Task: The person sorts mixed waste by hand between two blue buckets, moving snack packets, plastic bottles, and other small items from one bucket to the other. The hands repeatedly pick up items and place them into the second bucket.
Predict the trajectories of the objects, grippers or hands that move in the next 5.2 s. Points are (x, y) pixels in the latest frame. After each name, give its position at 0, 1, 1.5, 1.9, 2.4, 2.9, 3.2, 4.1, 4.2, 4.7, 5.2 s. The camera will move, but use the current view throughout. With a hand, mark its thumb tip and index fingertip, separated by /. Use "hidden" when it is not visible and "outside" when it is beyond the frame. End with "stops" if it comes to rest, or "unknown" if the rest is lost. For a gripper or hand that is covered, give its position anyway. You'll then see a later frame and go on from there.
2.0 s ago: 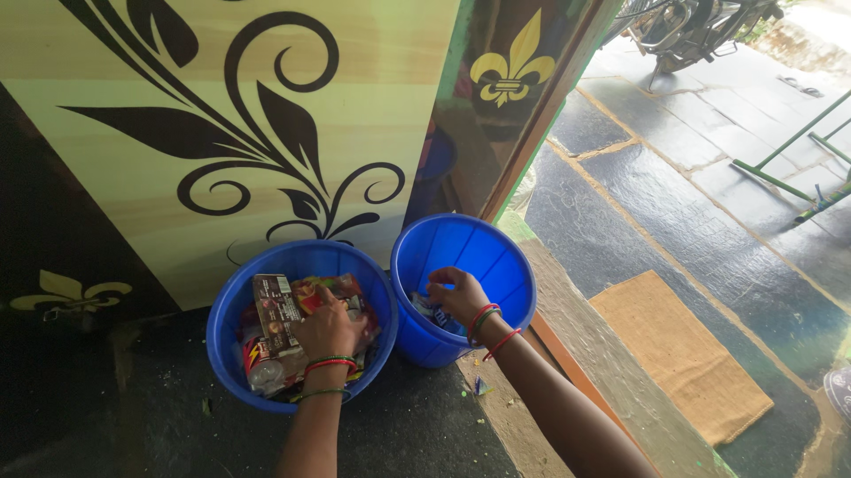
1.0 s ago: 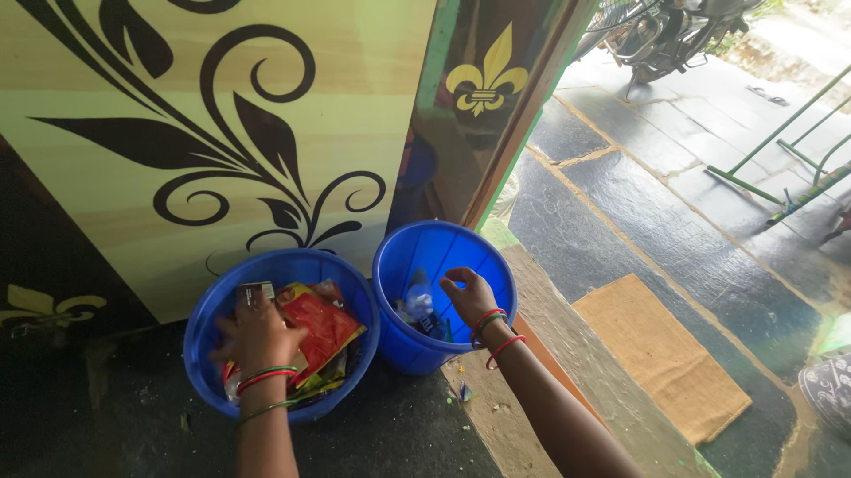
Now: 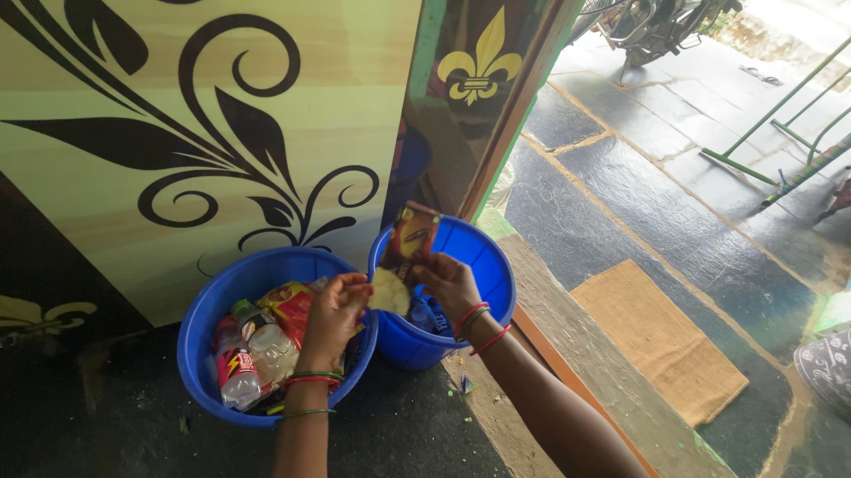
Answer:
brown printed wrapper: (407, 250) (404, 300) (404, 300) (404, 300) hidden hidden hidden hidden hidden hidden hidden
clear bottle with green cap and black label: (261, 335) (296, 319) (311, 312) (336, 319) (426, 258) (400, 290) hidden hidden hidden hidden hidden
plastic bottle with red label: (235, 365) (235, 365) (235, 365) (235, 365) (235, 365) (220, 362) (294, 303) hidden hidden hidden hidden
red packet with cream wrapper: (293, 325) (293, 325) (293, 325) (293, 325) (293, 325) (293, 325) (293, 325) (273, 345) (275, 341) (279, 316) (358, 274)
left hand: (365, 290)/(368, 279) (300, 336)/(239, 297) (318, 312)/(256, 280) (362, 335)/(325, 312) (364, 299)/(343, 283) (258, 342)/(231, 320) (308, 290)/(284, 268) (328, 365)/(316, 315) (324, 355)/(318, 315) (296, 322)/(295, 304) (402, 306)/(366, 249)
right hand: (416, 269)/(414, 260) (425, 281)/(422, 275) (404, 291)/(397, 285) (368, 327)/(365, 317) (417, 286)/(440, 270) (412, 290)/(416, 278) (392, 289)/(393, 281) (404, 293)/(410, 280) (404, 298)/(404, 289) (400, 303)/(397, 301) (394, 279)/(388, 272)

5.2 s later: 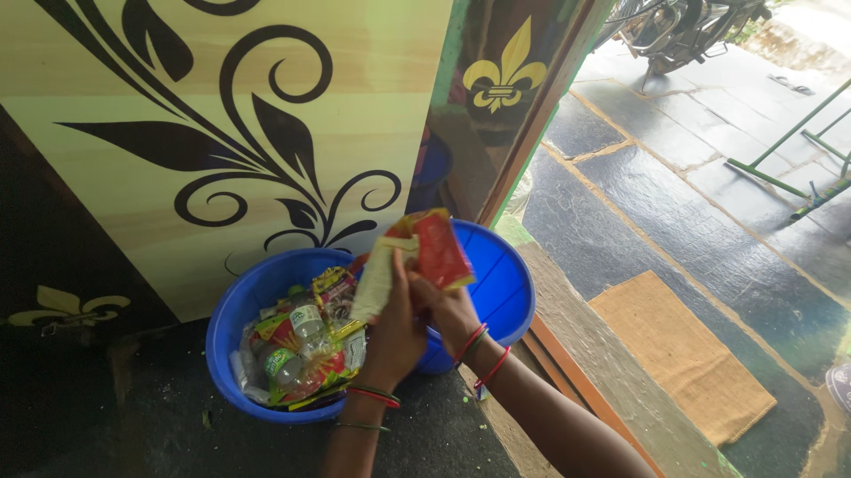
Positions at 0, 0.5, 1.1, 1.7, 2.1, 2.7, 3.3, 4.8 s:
red packet with cream wrapper: (415, 262) (449, 289) (446, 296) (446, 296) (446, 296) (446, 296) (446, 296) hidden
clear bottle with green cap and pale label: (310, 331) (306, 295) (361, 283) (422, 296) (422, 296) (422, 296) (422, 296) hidden
clear bottle with green label: (289, 370) (289, 370) (289, 370) (273, 343) (305, 336) (428, 255) (416, 284) (416, 284)
brown and yellow snack wrapper: (338, 297) (338, 297) (338, 297) (338, 297) (338, 297) (338, 297) (320, 309) (443, 310)
green and red Taka Tak packet: (314, 361) (314, 361) (314, 361) (314, 361) (314, 361) (314, 361) (314, 361) (305, 341)
left hand: (426, 305)/(393, 247) (318, 295)/(294, 276) (370, 304)/(353, 276) (318, 329)/(289, 311) (323, 337)/(285, 304) (359, 290)/(335, 263) (336, 332)/(331, 327) (343, 341)/(321, 322)
right hand: (418, 278)/(412, 272) (476, 289)/(516, 266) (418, 295)/(420, 280) (452, 279)/(467, 267) (441, 292)/(439, 285) (424, 293)/(439, 271) (431, 305)/(431, 292) (444, 291)/(449, 276)

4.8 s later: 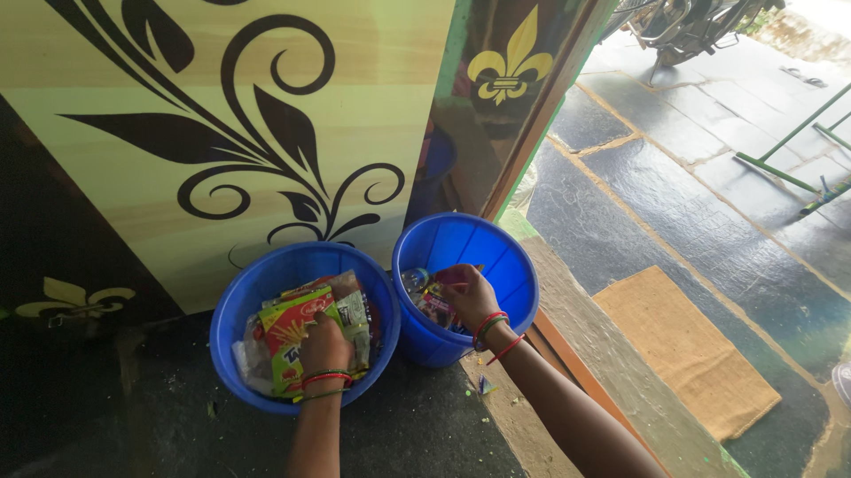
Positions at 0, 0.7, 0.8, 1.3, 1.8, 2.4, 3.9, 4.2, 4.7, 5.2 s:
green and red Taka Tak packet: (300, 340) (431, 244) (458, 242) (457, 303) (458, 309) (458, 309) hidden hidden hidden hidden
yellow packet with white label: (352, 323) (352, 323) (352, 323) (320, 328) (306, 326) (450, 261) (449, 302) hidden hidden hidden
purple and orange Evita packet: hidden hidden hidden hidden hidden (304, 335) (405, 294) (456, 279) (449, 295) (455, 322)
green Crazy snack packet: hidden hidden hidden hidden hidden hidden (295, 345) (317, 342) (326, 319) (410, 269)
left hand: (340, 338)/(318, 319) (433, 303)/(416, 264) (414, 293)/(398, 266) (370, 344)/(329, 308) (347, 311)/(339, 294) (384, 295)/(373, 278) (377, 278)/(377, 274) (362, 341)/(335, 318) (336, 304)/(337, 296) (399, 291)/(394, 278)
right hand: (441, 288)/(447, 273) (450, 268)/(452, 258) (473, 267)/(479, 259) (463, 293)/(469, 275) (441, 296)/(438, 288) (471, 277)/(490, 264) (434, 276)/(431, 271) (487, 269)/(494, 265) (447, 277)/(447, 272) (448, 277)/(455, 261)

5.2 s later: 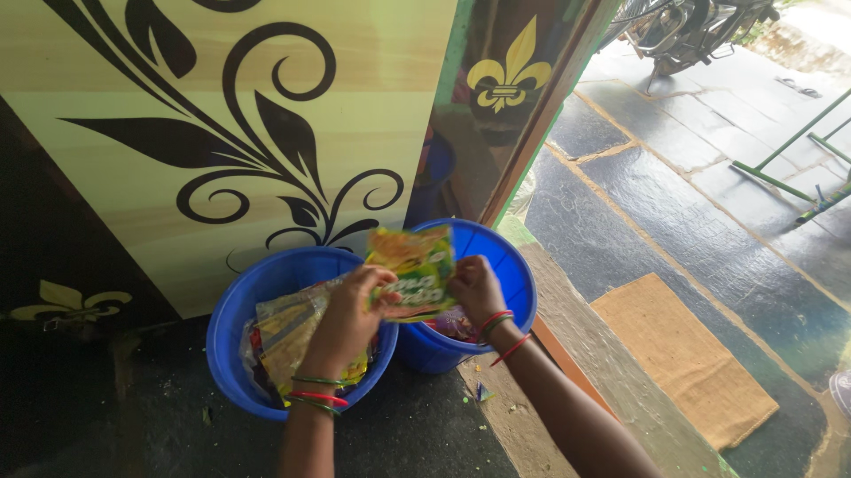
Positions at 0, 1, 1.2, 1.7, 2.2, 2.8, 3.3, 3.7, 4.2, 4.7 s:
green Crazy snack packet: (411, 272) (456, 302) (456, 302) (456, 302) hidden hidden hidden hidden hidden hidden
clear plastic bag: (295, 335) (342, 312) (354, 288) (454, 264) (447, 291) (448, 320) hidden hidden hidden hidden
yellow snack packet with red lettering: (348, 369) (348, 369) (348, 369) (333, 356) (304, 331) (405, 258) (449, 289) (441, 296) stops
crumpled yellow snack packet: hidden hidden hidden hidden hidden (287, 337) (299, 331) (353, 274) (459, 262) (458, 271)
orange bag with blue printed wrapper: hidden hidden hidden (335, 311) (335, 311) (335, 311) (335, 311) (335, 311) (335, 311) (313, 337)
left hand: (400, 294)/(394, 281) (314, 325)/(296, 308) (320, 306)/(311, 285) (349, 305)/(328, 283) (346, 347)/(340, 326) (384, 303)/(382, 290) (333, 339)/(328, 326) (388, 298)/(387, 292) (365, 291)/(363, 284) (350, 348)/(349, 311)
right hand: (448, 281)/(456, 265) (446, 303)/(444, 298) (430, 284)/(425, 280) (483, 274)/(499, 261) (470, 289)/(475, 278) (446, 276)/(453, 261) (476, 302)/(491, 276) (431, 281)/(430, 277) (477, 284)/(497, 271) (467, 297)/(486, 267)

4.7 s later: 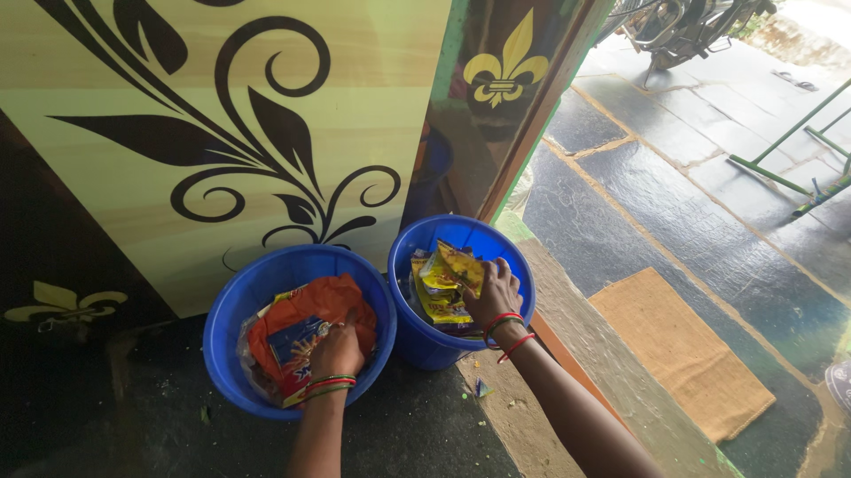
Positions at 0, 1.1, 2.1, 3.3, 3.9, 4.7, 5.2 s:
orange bag with blue printed wrapper: (308, 337) (356, 293) (454, 277) (439, 290) (407, 287) stops
orange and brown snack packet: hidden (281, 355) (281, 355) (281, 355) (319, 369) (334, 308) (402, 264)
left hand: (348, 347)/(347, 310) (371, 304)/(369, 293) (362, 292)/(351, 276) (332, 323)/(338, 314) (341, 343)/(369, 311) (317, 289)/(336, 279) (374, 251)/(381, 251)
right hand: (465, 295)/(484, 265) (386, 346)/(398, 279) (450, 325)/(448, 266) (448, 323)/(442, 296) (430, 317)/(424, 307) (414, 307)/(413, 297) (439, 273)/(444, 256)

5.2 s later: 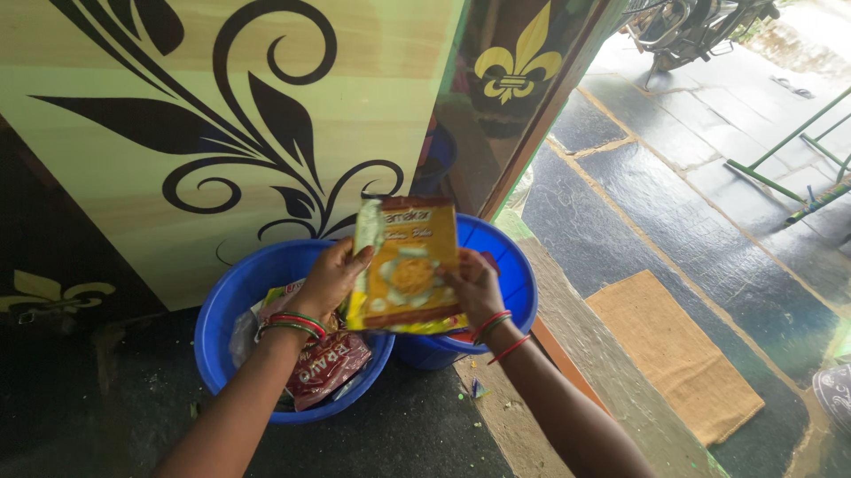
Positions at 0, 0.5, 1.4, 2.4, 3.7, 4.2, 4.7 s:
orange and brown snack packet: (406, 263) (457, 283) (466, 285) hidden hidden hidden hidden
maroon Bravo snack packet: (323, 364) (321, 358) (383, 250) (450, 291) (436, 275) stops
green Crazy snack packet: hidden hidden (314, 355) (312, 351) (470, 288) (453, 294) (456, 289)
left hand: (374, 247)/(382, 247) (320, 311)/(335, 304) (356, 233)/(342, 237) (315, 305)/(319, 300) (310, 286)/(305, 282) (296, 316)/(292, 283) (308, 321)/(305, 298)
right hand: (441, 271)/(445, 254) (473, 295)/(476, 264) (423, 288)/(420, 244) (442, 330)/(436, 321) (504, 270)/(507, 253) (444, 336)/(433, 323) (444, 301)/(440, 293)

